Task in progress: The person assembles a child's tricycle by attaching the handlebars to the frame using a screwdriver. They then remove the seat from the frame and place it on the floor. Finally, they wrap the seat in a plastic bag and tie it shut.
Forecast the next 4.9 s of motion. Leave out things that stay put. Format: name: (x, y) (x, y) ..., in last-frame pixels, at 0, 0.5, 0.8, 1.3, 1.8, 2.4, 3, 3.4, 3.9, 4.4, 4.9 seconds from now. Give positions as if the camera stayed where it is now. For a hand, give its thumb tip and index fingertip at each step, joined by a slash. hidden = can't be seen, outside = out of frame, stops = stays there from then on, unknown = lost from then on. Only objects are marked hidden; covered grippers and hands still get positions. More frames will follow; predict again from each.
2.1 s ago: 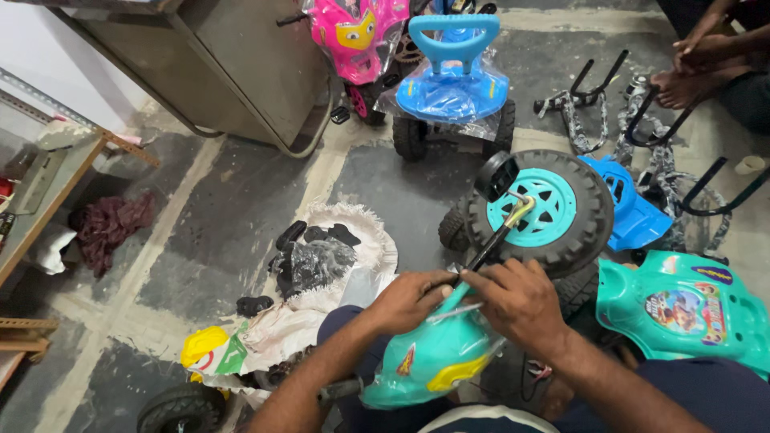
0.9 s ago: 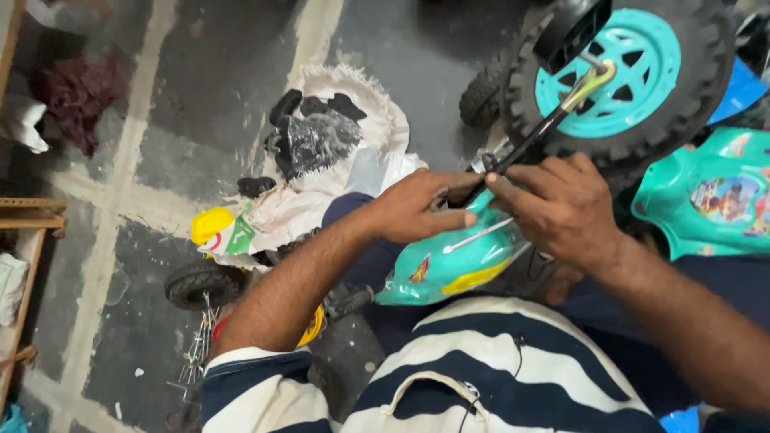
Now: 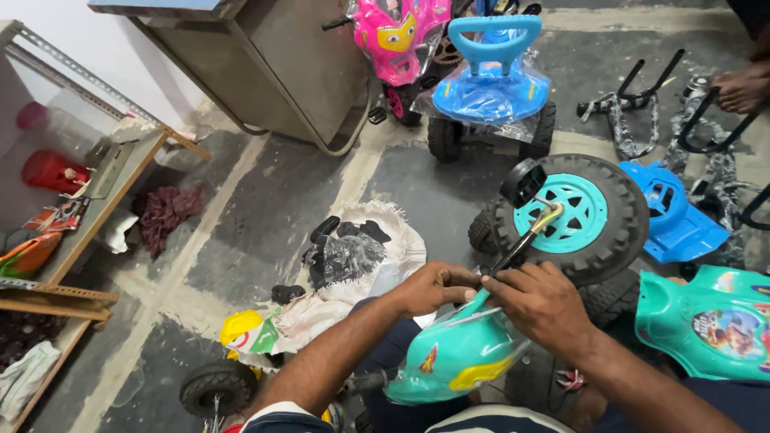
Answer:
red-handled screwdriver: (487, 313) (490, 317) (488, 314) (491, 336) (499, 340) (498, 301) (512, 303) (503, 295) (487, 274) (477, 277) (488, 320)
teal plastic front fairing with yellow headlight: (455, 355) (456, 349) (452, 345) (449, 340) (443, 336) (444, 331) (475, 348) (494, 338) (479, 322) (471, 309) (471, 309)
tricycle frame with handlebar fork and teal wheel: (544, 221) (548, 218) (548, 212) (550, 213) (546, 213) (537, 204) (552, 212) (550, 207) (536, 210) (531, 214) (545, 217)
left hand: (472, 296)/(485, 285) (476, 290)/(486, 273) (473, 288)/(487, 271) (471, 296)/(485, 271) (467, 291)/(472, 266) (467, 308)/(463, 283) (484, 312)/(479, 281) (496, 297)/(485, 278) (476, 300)/(469, 283) (471, 300)/(463, 288) (449, 287)/(456, 271)
right hand: (505, 307)/(487, 278) (500, 304)/(484, 276) (497, 297)/(485, 272) (507, 310)/(487, 281) (505, 304)/(493, 286) (490, 285)/(500, 258) (504, 295)/(514, 276) (507, 289)/(509, 272) (508, 261)/(485, 242) (490, 271)/(478, 256) (492, 298)/(482, 275)

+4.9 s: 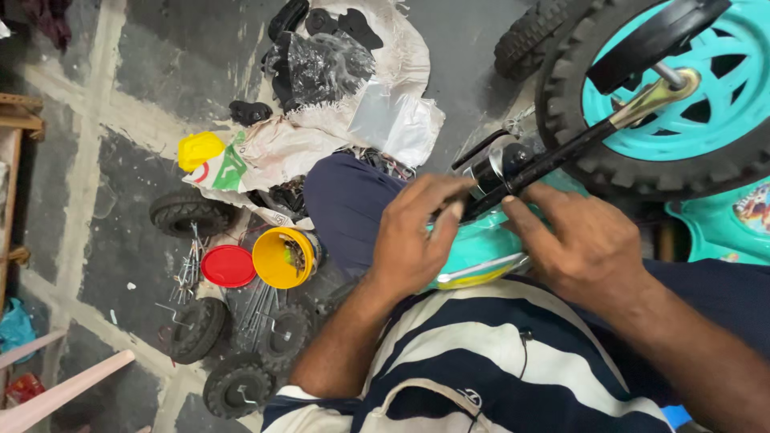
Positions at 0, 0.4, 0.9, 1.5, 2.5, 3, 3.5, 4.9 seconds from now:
red-handled screwdriver: (505, 260) (512, 277) (513, 277) (508, 276) (532, 282) (532, 276) (531, 272) (515, 226)
teal plastic front fairing with yellow headlight: (484, 243) (493, 243) (495, 248) (490, 248) (433, 237) (429, 230) (430, 220) (504, 250)
tricycle frame with handlebar fork and teal wheel: (642, 106) (643, 111) (639, 116) (627, 118) (648, 134) (630, 127) (631, 120) (636, 89)
left hand: (456, 208)/(468, 183) (487, 208)/(491, 188) (491, 216)/(491, 191) (493, 217)/(487, 195) (486, 237)/(480, 230) (481, 232)/(476, 224) (481, 230)/(476, 215) (512, 213)/(492, 204)
right hand: (516, 225)/(507, 195) (523, 228)/(523, 212) (524, 230)/(524, 213) (523, 233)/(518, 212) (542, 226)/(527, 213) (541, 218)/(529, 207) (544, 214)/(533, 203) (542, 215)/(523, 179)

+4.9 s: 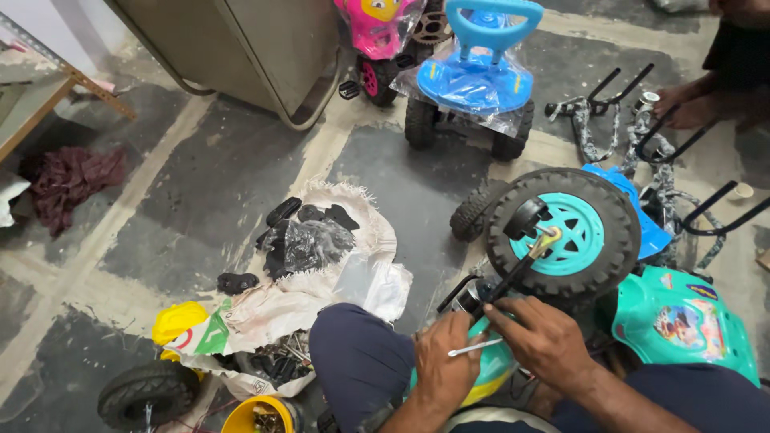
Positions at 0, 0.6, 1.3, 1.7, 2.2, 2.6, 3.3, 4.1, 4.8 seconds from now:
red-handled screwdriver: (488, 343) (487, 341) (495, 357) (506, 369) (495, 365) (488, 362) (492, 360) (481, 330) (486, 311)
teal plastic front fairing with yellow headlight: (484, 366) (487, 363) (469, 341) (478, 333) (485, 339) (487, 341) (472, 335) (477, 358) (487, 357)
tricycle frame with handlebar fork and teal wheel: (541, 245) (537, 245) (538, 254) (544, 253) (548, 257) (542, 259) (540, 264) (531, 245) (532, 244)
left hand: (483, 335)/(468, 327) (481, 332)/(472, 315) (471, 340)/(457, 316) (461, 331)/(460, 316) (475, 338)/(470, 321) (474, 339)/(464, 327) (461, 328)/(459, 323) (470, 328)/(467, 304) (474, 319)/(468, 309)
right hand: (506, 333)/(488, 304) (501, 329)/(487, 304) (489, 325)/(488, 308) (511, 327)/(499, 316) (498, 335)/(497, 315) (498, 335)/(490, 313) (487, 326)/(485, 308) (493, 325)/(487, 297) (505, 315)/(503, 292)

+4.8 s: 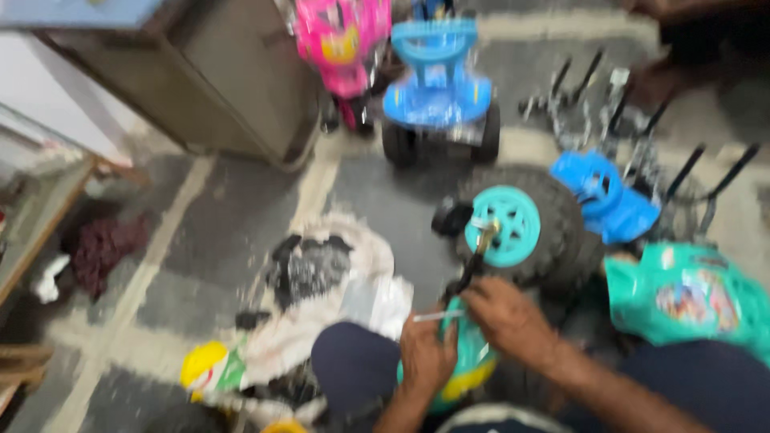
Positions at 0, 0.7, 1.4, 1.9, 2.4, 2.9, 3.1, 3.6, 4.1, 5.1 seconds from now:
red-handled screwdriver: (452, 314) (501, 346) (501, 341) (504, 342) (496, 342) (502, 349) (499, 347) (505, 344) (499, 351) (495, 333)
teal plastic front fairing with yellow headlight: (467, 358) (468, 338) stops
tricycle frame with handlebar fork and teal wheel: (486, 241) (492, 227) (493, 228) (493, 229) (491, 226) (481, 228) (480, 227) (483, 227) (491, 232) (481, 220)
left hand: (453, 324)/(445, 315) (454, 317)/(445, 293) (454, 318)/(445, 294) (452, 319)/(443, 295) (450, 317)/(441, 293) (449, 318)/(440, 294) (449, 318)/(441, 296) (450, 319)/(443, 295) (449, 326)/(440, 302) (449, 315)/(437, 292)
right hand: (472, 314)/(463, 292) (518, 371)/(512, 347) (514, 361)/(507, 337) (520, 370)/(507, 342) (519, 372)/(512, 349) (511, 372)/(511, 338) (508, 357)/(503, 348) (515, 366)/(510, 340) (527, 387)/(517, 361) (520, 359)/(518, 347)

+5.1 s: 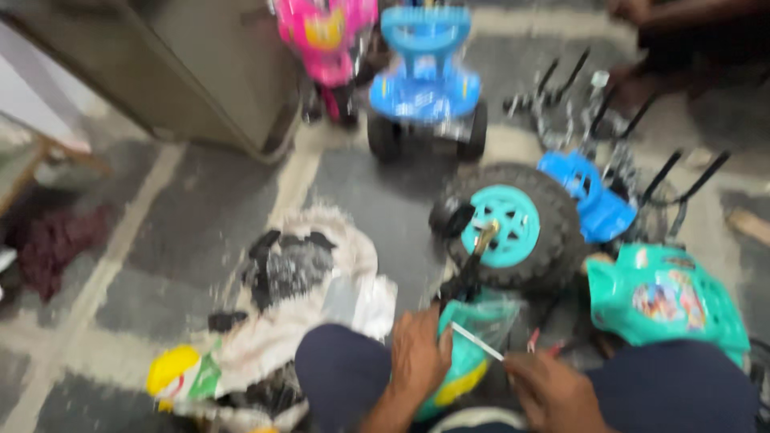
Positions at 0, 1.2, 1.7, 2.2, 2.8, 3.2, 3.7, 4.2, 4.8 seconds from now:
red-handled screwdriver: (493, 352) (494, 355) (498, 359) (501, 356) (499, 362) (501, 363) (500, 378) (498, 376) (491, 357)
right hand: (518, 380)/(516, 367) (514, 375)/(498, 356) (520, 390)/(502, 363) (522, 383)/(506, 360) (511, 364)/(499, 354) (513, 364)/(499, 354) (516, 389)/(519, 368) (512, 384)/(509, 364) (514, 385)/(513, 358)

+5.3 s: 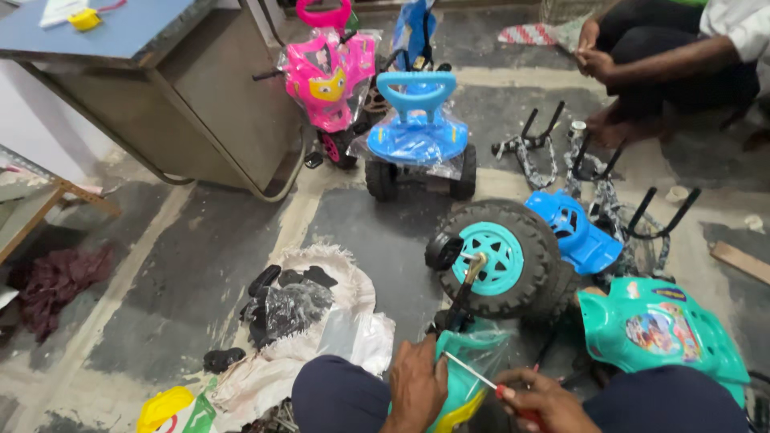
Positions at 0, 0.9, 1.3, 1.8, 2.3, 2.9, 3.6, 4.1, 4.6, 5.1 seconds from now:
red-handled screwdriver: (494, 386) (489, 393) (492, 390) (484, 388) (488, 403) (477, 364) (487, 384) (524, 362) (532, 388) (490, 356)
teal plastic front fairing with yellow headlight: (460, 385) (454, 391) (455, 389) (453, 388) (447, 389) (449, 371) (438, 392) (446, 358) (469, 305) (469, 300)
tricycle frame with handlebar fork and teal wheel: (474, 269) (472, 273) (472, 271) (474, 275) (480, 278) (467, 256) (467, 264) (486, 222) (507, 196) (505, 197)
left hand: (443, 359)/(433, 339) (439, 363)/(430, 341) (440, 361)/(430, 340) (440, 364)/(431, 346) (436, 372)/(428, 347) (435, 347)/(426, 327) outside/(386, 416) (387, 408)/(376, 385) (433, 349)/(419, 323) (429, 342)/(408, 340)
right hand: (502, 396)/(495, 385) (501, 399)/(501, 381) (501, 394)/(502, 376) (503, 417)/(498, 396) (501, 419)/(500, 406) (495, 395)/(494, 373) (493, 403)/(485, 373) (531, 383)/(525, 356) (535, 412)/(535, 380) (513, 381)/(499, 355)

